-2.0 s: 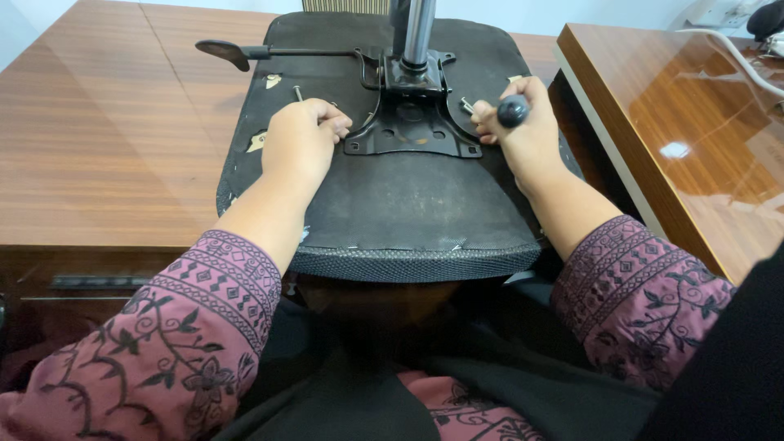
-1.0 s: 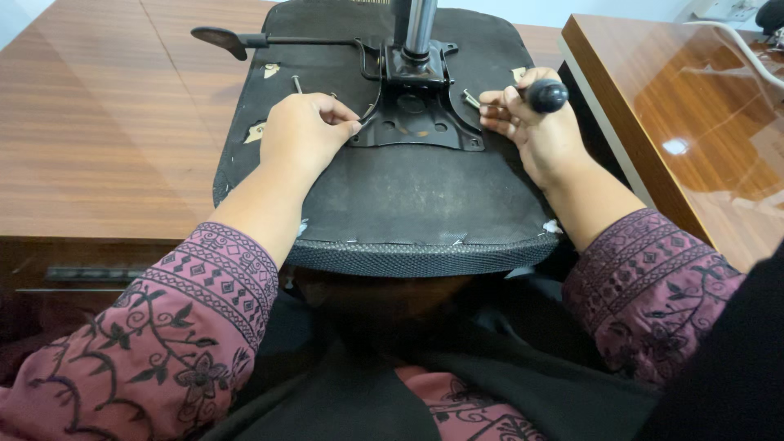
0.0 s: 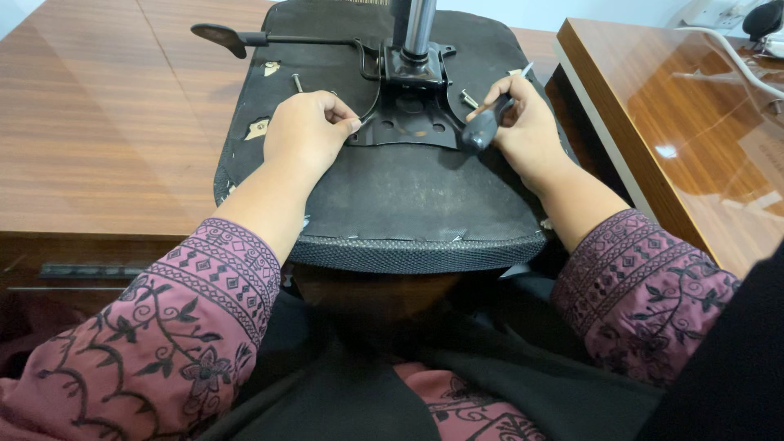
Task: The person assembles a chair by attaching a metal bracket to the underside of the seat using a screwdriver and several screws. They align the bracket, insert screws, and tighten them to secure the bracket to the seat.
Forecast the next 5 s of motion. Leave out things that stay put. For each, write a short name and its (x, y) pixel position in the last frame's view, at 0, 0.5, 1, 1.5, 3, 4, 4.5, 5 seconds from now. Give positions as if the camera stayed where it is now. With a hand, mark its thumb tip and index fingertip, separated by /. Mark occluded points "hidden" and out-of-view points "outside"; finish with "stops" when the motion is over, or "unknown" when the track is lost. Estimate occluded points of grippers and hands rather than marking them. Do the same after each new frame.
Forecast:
black-handled screwdriver: (491, 118) (532, 76) (451, 76) (425, 108) (438, 137) (437, 164) (434, 170) (434, 170)
left hand: (353, 124)/(351, 125) (361, 112)/(351, 109) (431, 91)/(449, 30) (417, 115)/(427, 86) (392, 109)/(374, 76) (356, 141)/(312, 105) (305, 119)/(259, 88) (314, 119)/(257, 88)
right hand: (477, 125)/(487, 100) (481, 73)/(478, 71) (426, 97)/(430, 82) (424, 114)/(437, 80) (402, 120)/(426, 92) (426, 157)/(410, 132) (483, 124)/(506, 100) (487, 118)/(546, 112)

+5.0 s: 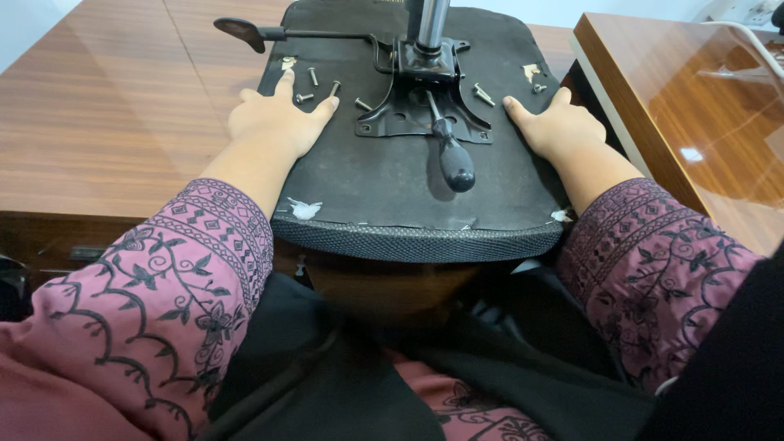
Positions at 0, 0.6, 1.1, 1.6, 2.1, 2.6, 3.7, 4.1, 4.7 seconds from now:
black-handled screwdriver: (450, 146) (450, 146) (450, 146) (450, 146) (450, 146) (450, 146) (451, 122) (458, 123) (429, 68)
left hand: (336, 103)/(283, 74) (337, 103)/(286, 71) (337, 105)/(287, 74) (338, 107)/(288, 76) (340, 111)/(289, 80) (344, 113)/(287, 58) (435, 131)/(449, 92) (437, 122)/(443, 95) (436, 94)/(425, 67)
right hand: (505, 105)/(564, 100) (507, 105)/(568, 102) (510, 107)/(573, 98) (513, 108)/(576, 101) (514, 113)/(578, 102) (513, 111)/(547, 72) (458, 123)/(443, 87) (433, 137)/(451, 95) (441, 93)/(442, 60)

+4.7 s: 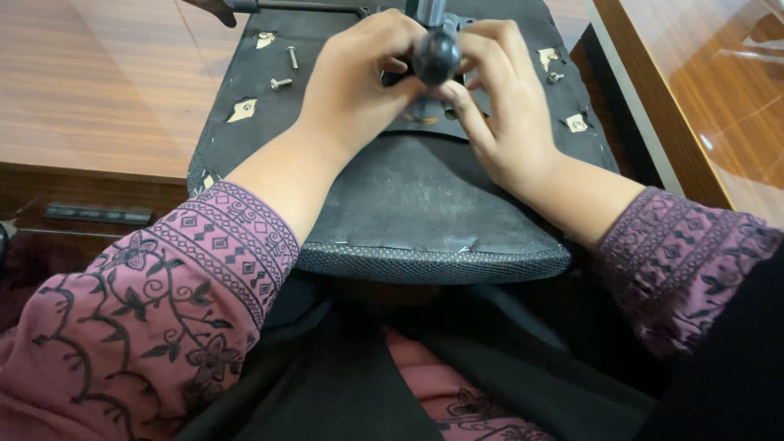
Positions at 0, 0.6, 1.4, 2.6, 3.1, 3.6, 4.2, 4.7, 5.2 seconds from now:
black-handled screwdriver: (435, 59) (414, 21) (394, 43) (402, 27) (412, 22) (418, 41) (405, 44) (424, 21) outside
left hand: (442, 86)/(430, 55) (431, 54)/(409, 4) (440, 74)/(397, 54) (423, 58)/(401, 13) (428, 61)/(411, 9) (446, 76)/(421, 22) (454, 73)/(409, 32) (436, 67)/outside (463, 43)/outside
right hand: (448, 86)/(450, 48) (432, 60)/(429, 26) (438, 79)/(419, 45) (432, 65)/(427, 29) (430, 65)/(432, 34) (432, 71)/(436, 41) (434, 72)/(428, 44) (435, 65)/(442, 38) (453, 49)/(455, 17)

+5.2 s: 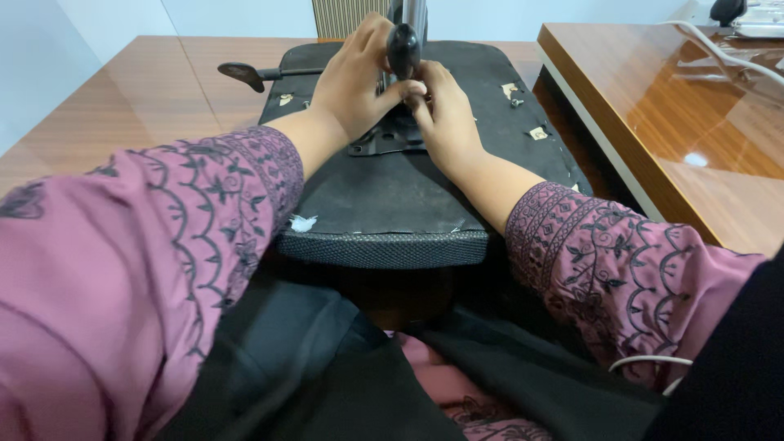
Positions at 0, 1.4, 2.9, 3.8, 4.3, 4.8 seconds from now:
black-handled screwdriver: (404, 59) (390, 71) (354, 60) (361, 73) stops
left hand: (418, 88)/(399, 47) (407, 92)/(384, 63) (368, 64)/(340, 45) (350, 71)/(333, 47) (348, 68)/(327, 45) (345, 69)/(336, 52)
right hand: (414, 93)/(412, 71) (401, 99)/(408, 81) (380, 95)/(382, 71) (380, 95)/(384, 86) (381, 98)/(386, 85) (382, 101)/(388, 95)

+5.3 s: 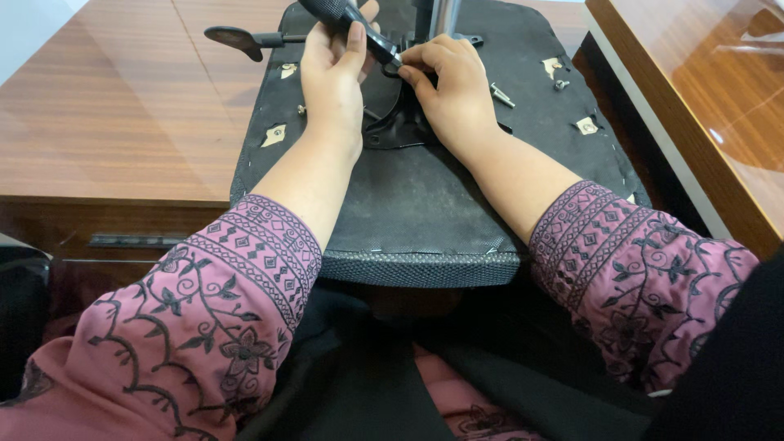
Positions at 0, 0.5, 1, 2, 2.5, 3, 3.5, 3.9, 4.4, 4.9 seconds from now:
black-handled screwdriver: (371, 39) (370, 44) (360, 66) (356, 61) (358, 48) stops
left hand: (355, 28)/(353, 7) (353, 31)/(347, 19) (358, 42)/(340, 47) (336, 45)/(317, 44) (325, 9)/(339, 15) (304, 6)/(319, 15) (289, 6)/outside (311, 17)/outside outside (312, 4)/outside
right hand: (403, 72)/(405, 60) (403, 76)/(407, 63) (401, 85)/(403, 77) (401, 88)/(402, 77) (404, 84)/(401, 71) (401, 80)/(399, 71) (403, 86)/(398, 69) (401, 83)/(398, 67) stops

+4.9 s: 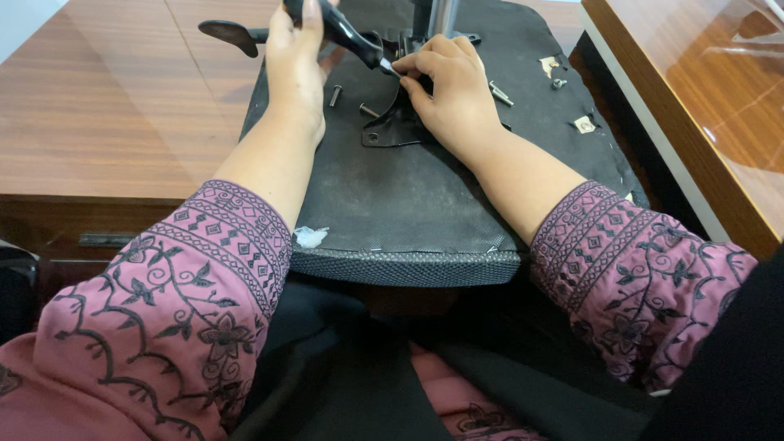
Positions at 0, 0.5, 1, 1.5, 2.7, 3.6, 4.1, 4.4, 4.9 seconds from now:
left hand: (310, 3)/outside (291, 13)/outside (303, 11)/outside (315, 13)/outside (315, 18)/(307, 8) (305, 17)/(283, 17) (304, 15)/(281, 9) (303, 15)/(276, 8) (305, 10)/(284, 4)
right hand: (406, 80)/(399, 67) (405, 83)/(399, 67) (404, 83)/(399, 67) (405, 82)/(398, 66) (399, 85)/(395, 61) (410, 120)/(409, 90) (415, 112)/(420, 96) (418, 104)/(422, 96) (421, 96)/(422, 88)

